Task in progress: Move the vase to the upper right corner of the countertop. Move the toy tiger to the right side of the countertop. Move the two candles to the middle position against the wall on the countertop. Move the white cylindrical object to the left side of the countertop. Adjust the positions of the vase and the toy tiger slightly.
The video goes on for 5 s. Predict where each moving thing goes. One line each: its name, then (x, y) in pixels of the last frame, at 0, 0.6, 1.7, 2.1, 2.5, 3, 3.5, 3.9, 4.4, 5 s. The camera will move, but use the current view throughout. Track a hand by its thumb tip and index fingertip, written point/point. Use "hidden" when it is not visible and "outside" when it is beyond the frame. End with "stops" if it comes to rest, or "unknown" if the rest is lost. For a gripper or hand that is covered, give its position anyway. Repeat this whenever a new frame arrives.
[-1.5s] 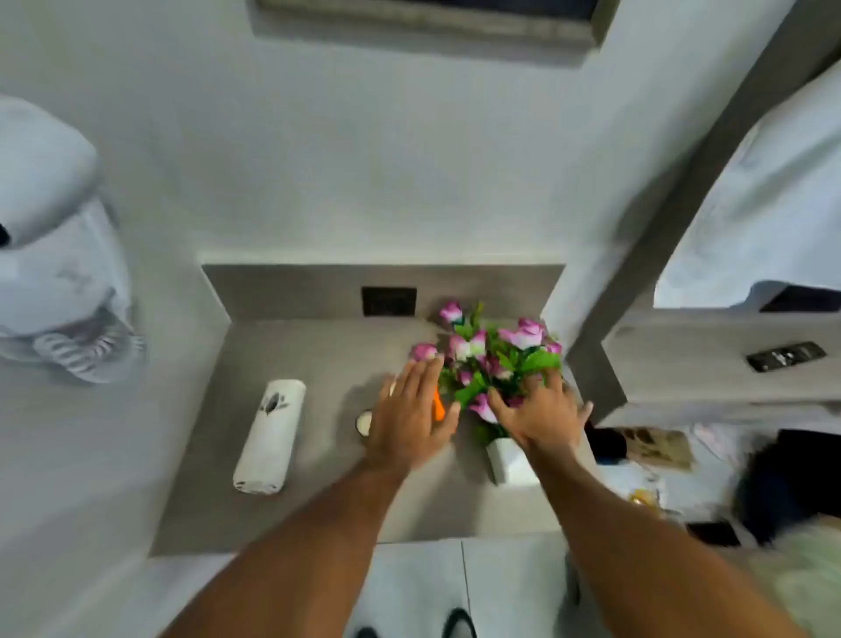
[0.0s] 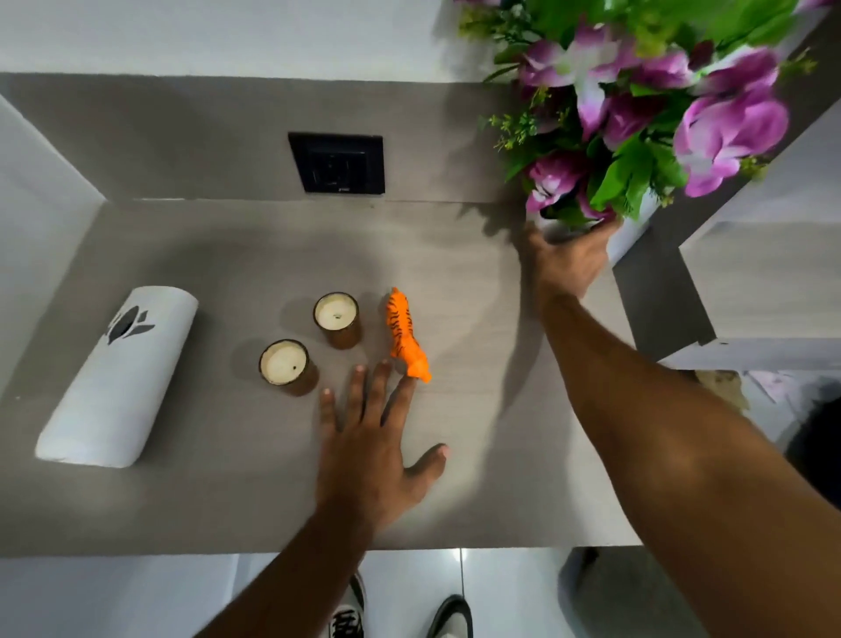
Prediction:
orange toy tiger: (405, 335) (405, 335) (474, 221) (484, 228) stops
gold glass candle: (288, 367) (288, 367) (288, 367) (288, 367) (288, 299) (296, 214) stops
gold glass candle: (338, 320) (338, 320) (338, 320) (338, 320) (363, 262) (380, 211) stops
white cylindrical air freshener: (118, 376) (118, 376) (118, 376) (118, 376) (118, 376) (118, 376) (115, 369) (53, 207) (40, 200) (172, 248)
left hand: (441, 448)/(408, 373) (440, 445)/(404, 372) (405, 450)/(377, 382) (314, 419)/(255, 393) (310, 318)/(273, 294) (320, 228)/(263, 204) (170, 377)/(127, 350) (150, 240)/(29, 213) (151, 250)/(17, 249) (518, 325)/(484, 291)
right hand: (530, 217)/(610, 221) (518, 298)/(523, 289) (469, 235)/(483, 205) (359, 348)/(366, 283) (343, 285)/(365, 246) (359, 232)/(401, 191) (226, 342)/(237, 295) (224, 340)/(233, 293) (228, 342)/(237, 295) (592, 301)/(595, 282)

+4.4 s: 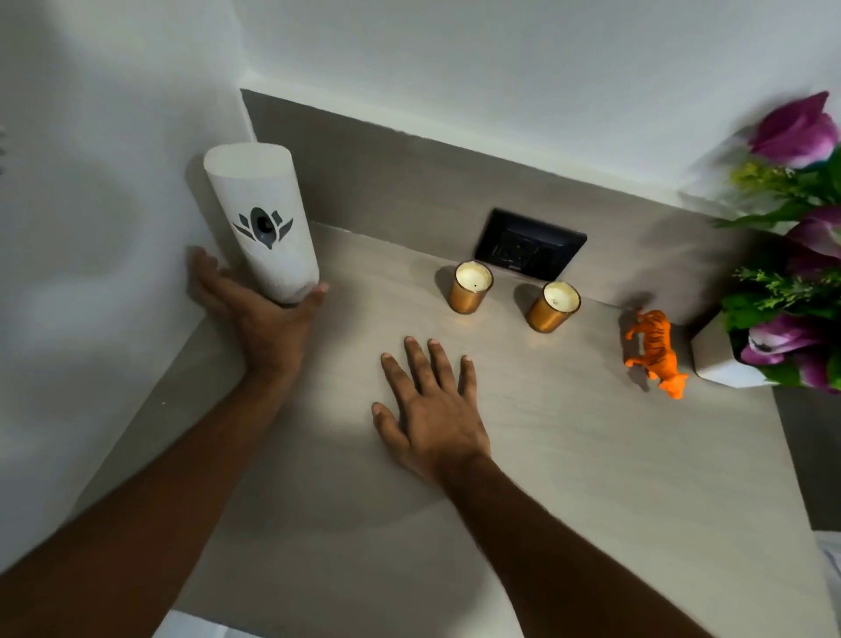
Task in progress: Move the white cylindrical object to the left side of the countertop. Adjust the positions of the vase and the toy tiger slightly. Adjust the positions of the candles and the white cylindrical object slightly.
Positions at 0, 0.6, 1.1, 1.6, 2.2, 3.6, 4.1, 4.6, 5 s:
white vase with pink flowers: (773, 316) (773, 316) (749, 314) (771, 327) (772, 335) (772, 335) (772, 335) hidden hidden
gold glass candle: (469, 287) (469, 287) (469, 287) (469, 287) (469, 287) (461, 259) stops
gold glass candle: (555, 306) (555, 306) (555, 306) (555, 306) (555, 306) (571, 285) stops
white cylindrical air freshener: (264, 226) (408, 328) (408, 328) (408, 328) (408, 328) (408, 328) (408, 328) (260, 205) (262, 170)
left hand: (326, 286)/(208, 256) (715, 491)/(671, 434) (735, 355)/(710, 343) (757, 363)/(733, 351) (602, 475)/(583, 416) (469, 278)/(439, 256) (377, 333)/(334, 300) (323, 258)/(240, 230) (315, 218)/(248, 212)
right hand: (376, 404)/(389, 351) (798, 485)/(796, 459) (794, 374)/(774, 369) (816, 381)/(817, 388) (746, 425)/(741, 417) (544, 288)/(576, 283) (499, 322)/(546, 308) (332, 359)/(373, 305) (335, 358)/(378, 304)

